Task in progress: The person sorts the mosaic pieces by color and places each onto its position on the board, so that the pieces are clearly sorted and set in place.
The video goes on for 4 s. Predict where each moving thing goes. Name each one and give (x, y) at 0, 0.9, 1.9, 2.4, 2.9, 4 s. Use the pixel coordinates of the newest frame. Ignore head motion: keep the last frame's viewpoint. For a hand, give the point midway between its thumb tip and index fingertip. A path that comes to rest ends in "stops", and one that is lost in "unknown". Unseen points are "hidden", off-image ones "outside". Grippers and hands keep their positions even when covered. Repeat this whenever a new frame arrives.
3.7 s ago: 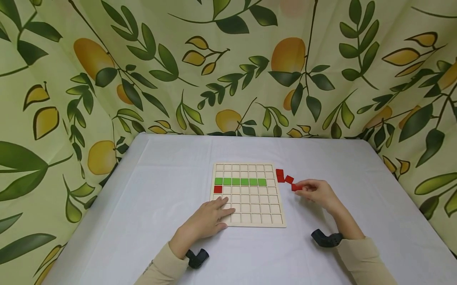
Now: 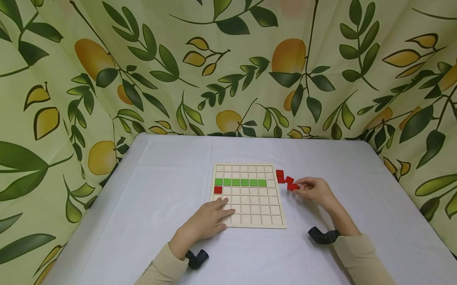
red square mosaic tile: (291, 187) (278, 186) (265, 188) (259, 189) (252, 190) (239, 192)
right hand: (297, 189) (285, 188) (271, 192) (265, 192) (258, 192) (244, 196)

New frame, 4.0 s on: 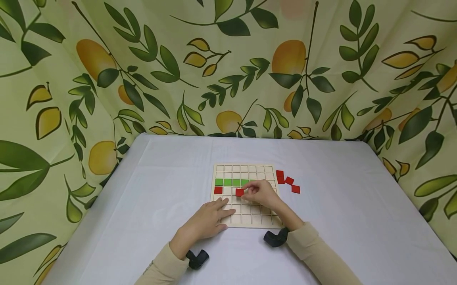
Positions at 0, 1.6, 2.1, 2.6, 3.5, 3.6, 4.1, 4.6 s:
red square mosaic tile: (239, 192) (229, 189) stops
right hand: (244, 196) (232, 192) (231, 192) (231, 192) (231, 191) (231, 191) (233, 191) (237, 192)

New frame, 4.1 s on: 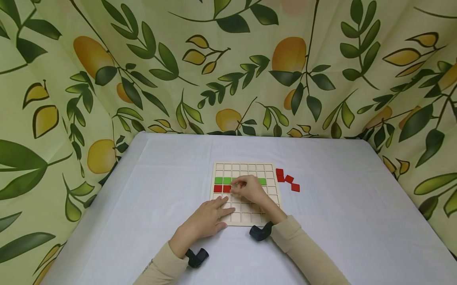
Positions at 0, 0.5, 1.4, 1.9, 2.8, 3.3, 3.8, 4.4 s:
right hand: (233, 189) (237, 191) (252, 193) (260, 191) (274, 189) (280, 189) (288, 189) (295, 190)

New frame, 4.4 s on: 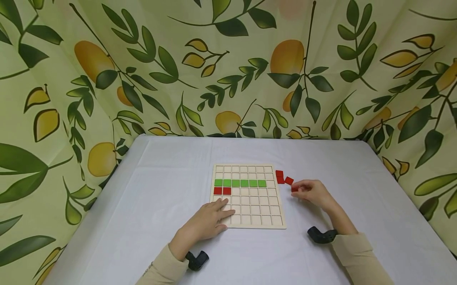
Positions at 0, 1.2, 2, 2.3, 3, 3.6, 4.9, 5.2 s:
red square mosaic tile: (295, 188) (295, 189) (295, 189) (295, 189) (294, 188) (290, 188) (279, 190) (276, 190)
right hand: (295, 192) (303, 191) (302, 192) (302, 192) (302, 191) (297, 191) (285, 193) (283, 192)

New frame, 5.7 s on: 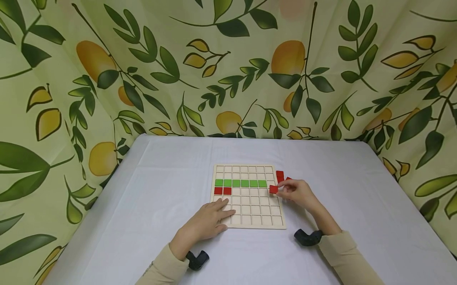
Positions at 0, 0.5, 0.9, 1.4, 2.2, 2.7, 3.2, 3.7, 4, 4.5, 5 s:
red square mosaic tile: (273, 189) (269, 189) (267, 190) (263, 191) (256, 192) (251, 193) (245, 193) (240, 192) (238, 192) stops
right hand: (280, 192) (277, 192) (274, 193) (270, 193) (262, 196) (257, 196) (250, 197) (246, 195) (244, 194) stops

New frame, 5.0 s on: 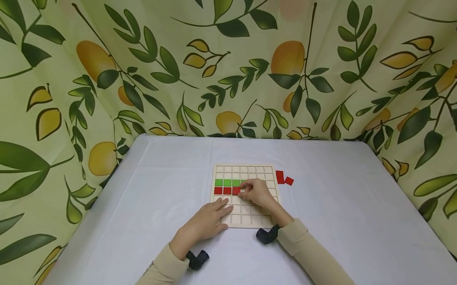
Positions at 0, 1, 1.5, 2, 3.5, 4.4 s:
right hand: (241, 193) (241, 193) (243, 193) (250, 190) (278, 184) (292, 182)

